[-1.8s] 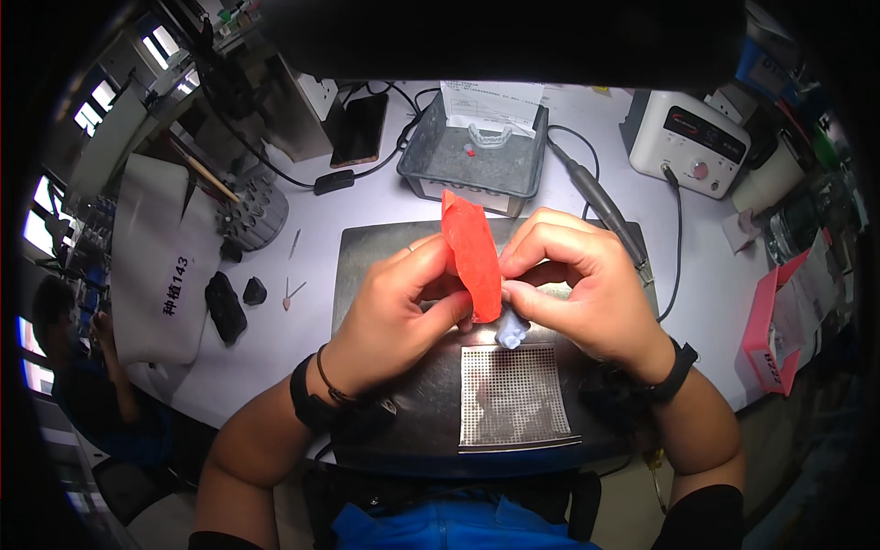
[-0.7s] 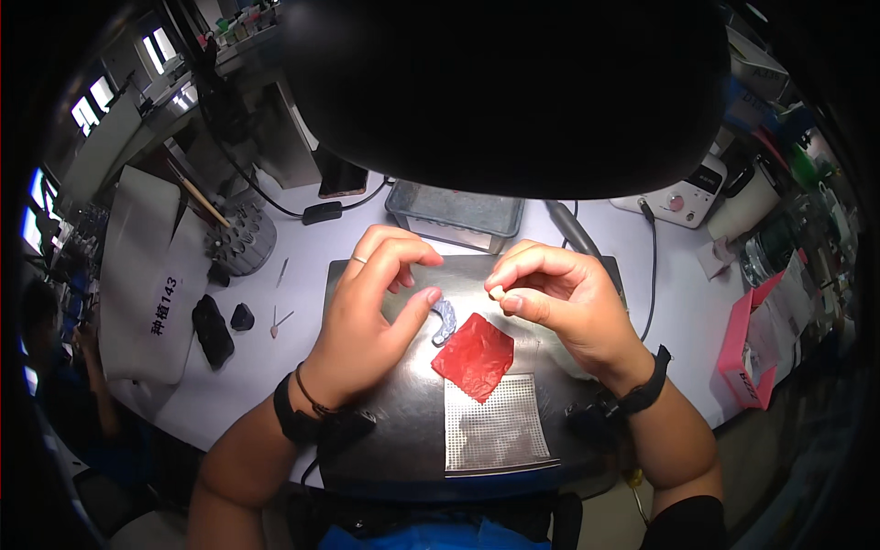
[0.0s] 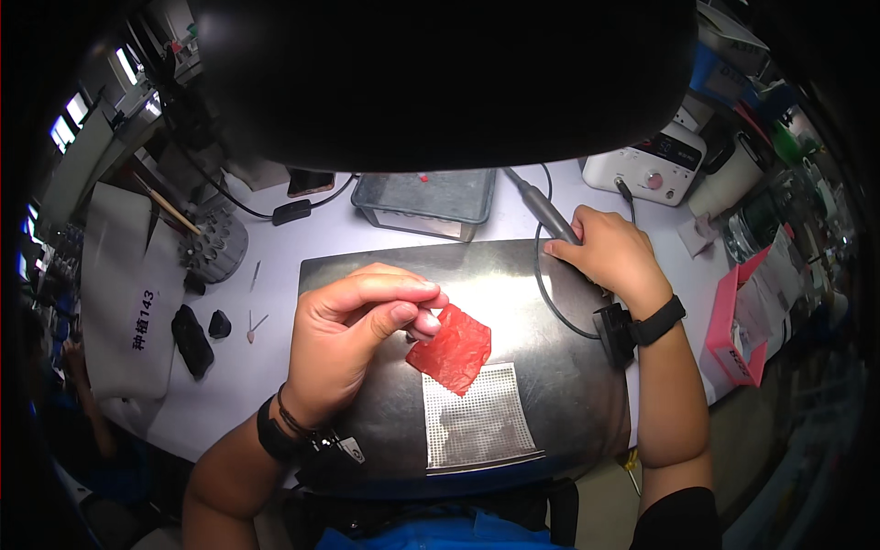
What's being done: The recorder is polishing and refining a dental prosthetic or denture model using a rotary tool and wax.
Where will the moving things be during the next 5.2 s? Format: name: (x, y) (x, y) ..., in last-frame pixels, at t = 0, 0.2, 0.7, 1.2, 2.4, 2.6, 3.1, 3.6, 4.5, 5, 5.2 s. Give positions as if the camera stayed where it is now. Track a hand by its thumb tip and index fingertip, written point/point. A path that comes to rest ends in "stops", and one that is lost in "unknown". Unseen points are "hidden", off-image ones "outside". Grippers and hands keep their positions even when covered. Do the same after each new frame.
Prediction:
small ivory dental crown: (451, 299) (446, 303) (434, 316) (436, 314) (443, 318) (443, 319) (443, 320) (448, 318) stops
gray rotary handpiece: (549, 216) (561, 222) (552, 266) (547, 273) stops
left hand: (409, 310)/(427, 292) (406, 295)/(425, 275) (422, 323)/(418, 302) (428, 321)/(423, 300) (430, 327)/(427, 310) (430, 326)/(426, 310) (432, 327)/(425, 310) (433, 329)/(427, 312) stops
right hand: (554, 236)/(584, 235) (554, 228)/(579, 244) (548, 262)/(512, 268) (536, 264)/(506, 277) (531, 261)/(507, 279) (532, 260)/(508, 277) (532, 264)/(511, 280) (533, 265)/(512, 281) (527, 270)/(509, 286) (530, 261)/(509, 282) (531, 261)/(509, 282)

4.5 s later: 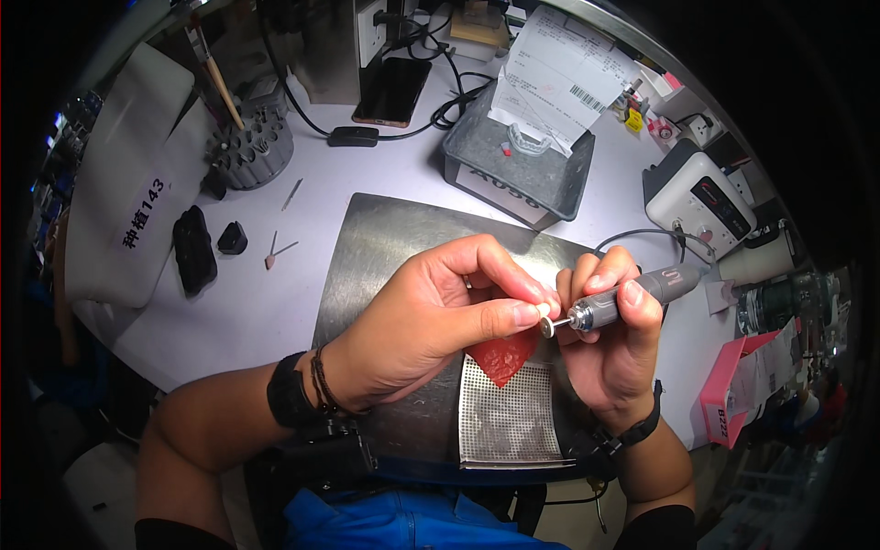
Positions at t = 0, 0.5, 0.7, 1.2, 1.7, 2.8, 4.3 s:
gray rotary handpiece: (634, 296) (633, 294) (633, 294) (634, 293) (634, 293) (635, 292) (655, 269)
right hand: (630, 287)/(598, 294) (632, 279)/(598, 290) (632, 280)/(597, 290) (634, 282)/(602, 288) (629, 282)/(599, 289) (633, 279)/(601, 286) (655, 245)/(633, 264)

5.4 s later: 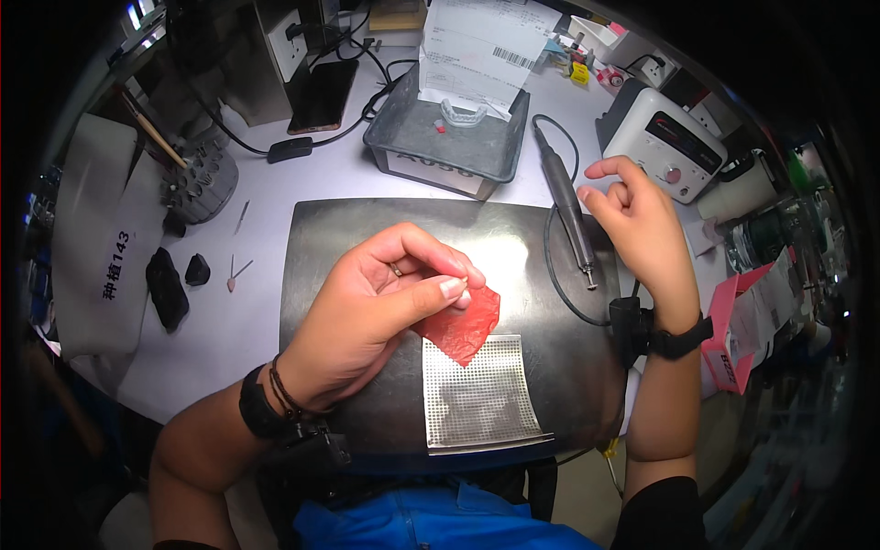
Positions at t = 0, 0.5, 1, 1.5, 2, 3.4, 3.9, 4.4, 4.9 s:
pale blue dental model: hidden hidden (417, 264) (429, 244) (473, 298) (507, 338) (513, 353) (479, 364) (475, 391)
small ivory dental crown: (465, 283) (469, 287) (491, 244) (485, 246) (476, 273) (485, 308) (488, 322) (492, 325) (496, 354)
left hand: (454, 289)/(452, 270) (451, 287)/(448, 260) (422, 273)/(412, 233) (408, 252)/(406, 226) (440, 295)/(444, 267) (462, 337)/(471, 283) (472, 370)/(475, 302) (461, 348)/(477, 286) (463, 374)/(495, 303)
right hand: (578, 203)/(590, 190) (475, 296)/(472, 264) (494, 254)/(498, 237) (487, 259)/(491, 240) (476, 284)/(480, 263) (505, 296)/(486, 292) (514, 293)/(481, 305) (496, 330)/(493, 320) (491, 367)/(503, 352)

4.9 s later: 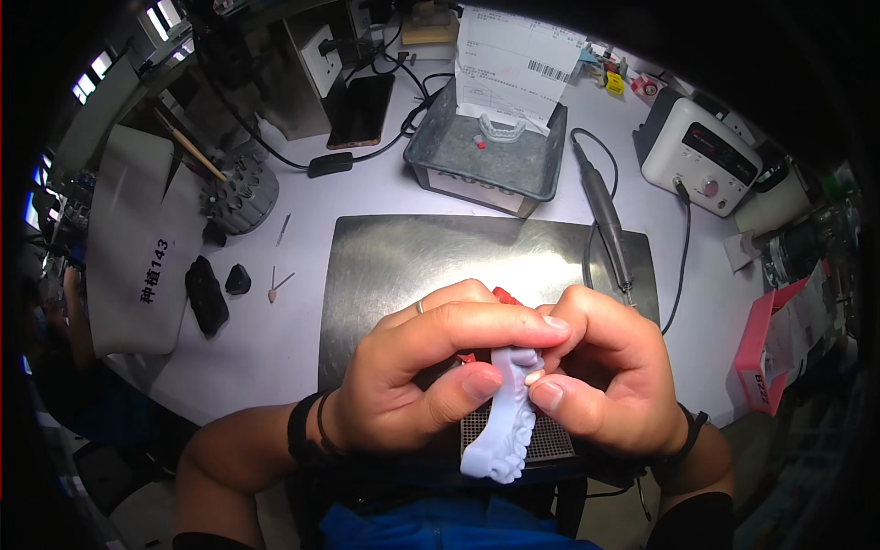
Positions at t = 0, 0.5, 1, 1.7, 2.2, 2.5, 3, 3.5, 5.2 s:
pale blue dental model: (510, 412) (514, 419) (520, 419) (518, 415) (518, 417) (514, 422) (516, 425) (519, 356) (537, 389)
small ivory dental crown: (533, 377) (536, 385) (542, 384) (546, 378) (542, 384) (540, 390) (543, 390) (525, 313) (529, 346)
left hand: (500, 398)/(535, 326) (509, 413)/(545, 335) (513, 409)/(549, 338) (511, 400)/(547, 334) (509, 409)/(551, 340) (507, 406)/(554, 339) (516, 415)/(550, 356) (506, 349)/(518, 283) (502, 390)/(486, 330)
right hand: (528, 390)/(541, 375) (531, 398)/(534, 371) (531, 396)/(546, 373) (541, 397)/(556, 374) (545, 391)/(544, 369) (541, 395)/(541, 371) (538, 400)/(551, 382) (534, 336)/(537, 302) (533, 361)/(533, 327)

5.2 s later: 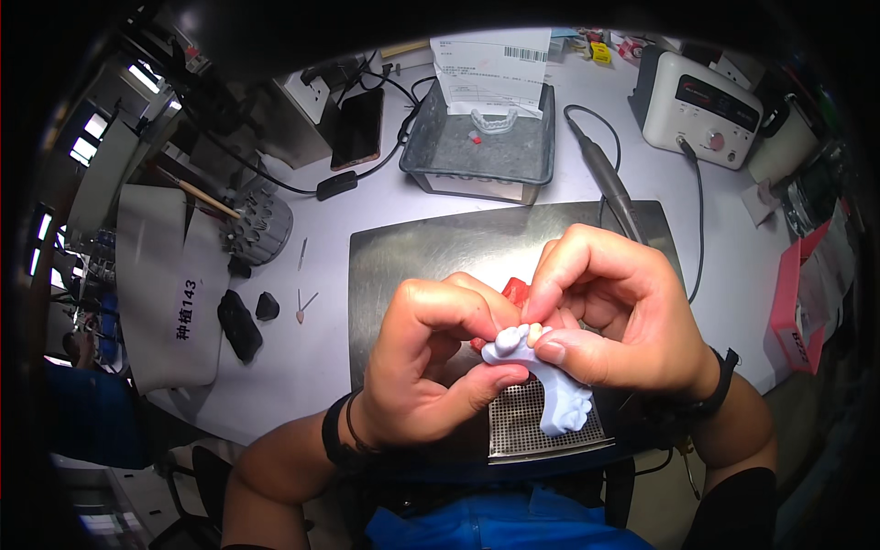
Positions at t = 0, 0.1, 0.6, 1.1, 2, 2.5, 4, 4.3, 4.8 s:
red articulating paper: (513, 296) (513, 296) (513, 296) (513, 296) (506, 329) (517, 327) (499, 264) (495, 260) (510, 260)
pale blue dental model: (549, 375) (549, 375) (545, 378) (539, 325) hidden hidden (551, 292) stops
small ivory dental crown: (535, 333) (536, 333) (542, 339) (534, 289) hidden hidden (541, 256) (541, 252) (532, 262)
left hand: (518, 380)/(488, 322) (520, 379)/(490, 325) (524, 376)/(499, 334) (517, 318)/(493, 280) (537, 311)/(524, 275) (543, 321)/(537, 278) (469, 293)/(498, 268) (482, 303)/(499, 292) (506, 312)/(516, 289)
right hand: (540, 348)/(536, 314) (539, 350)/(539, 317) (538, 350)/(548, 325) (544, 302)/(546, 276) (574, 234)/(563, 207) (572, 236)/(565, 207) (554, 263)/(553, 248) (552, 260)/(553, 246) (543, 268)/(547, 257)

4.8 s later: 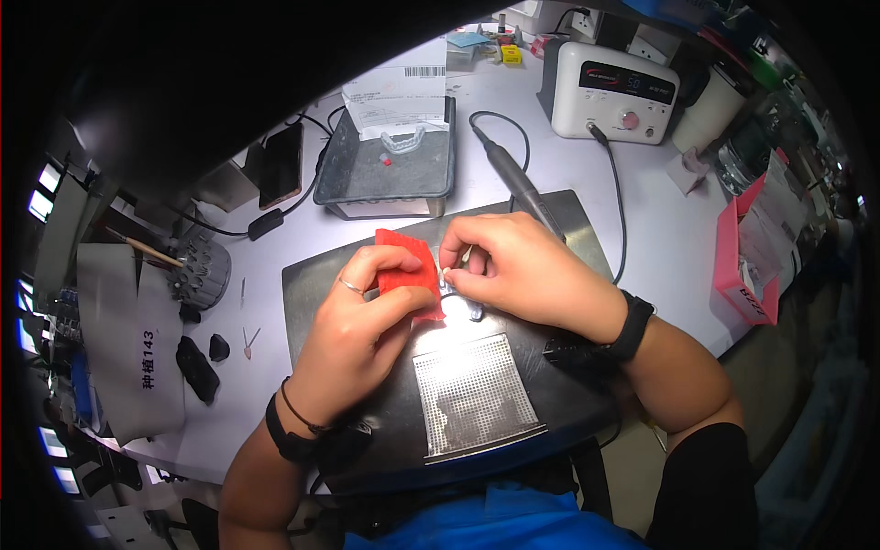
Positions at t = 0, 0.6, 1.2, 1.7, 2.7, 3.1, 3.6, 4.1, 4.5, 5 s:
red articulating paper: (410, 274) (413, 270) (414, 275) (414, 287) (385, 285) (374, 290) (401, 283) (400, 270) (414, 248) (369, 244)
pale blue dental model: (463, 298) (463, 298) (463, 298) (463, 298) (447, 309) (441, 313) (456, 323) (449, 328) (430, 327) (408, 321)
left hand: (426, 322)/(429, 298) (428, 318)/(435, 292) (418, 316)/(435, 285) (408, 315)/(386, 260) (406, 302)/(399, 267) (405, 319)/(385, 264) (423, 323)/(404, 272) (415, 311)/(402, 276) (404, 313)/(394, 283) (369, 296)/(363, 279)
right hand: (457, 274)/(460, 264) (449, 285)/(451, 269) (448, 287)/(445, 273) (450, 278)/(454, 265) (416, 289)/(427, 299) (414, 298)/(430, 307) (427, 296)/(430, 303) (421, 288)/(417, 284) (422, 295)/(424, 273) (417, 289)/(415, 269)

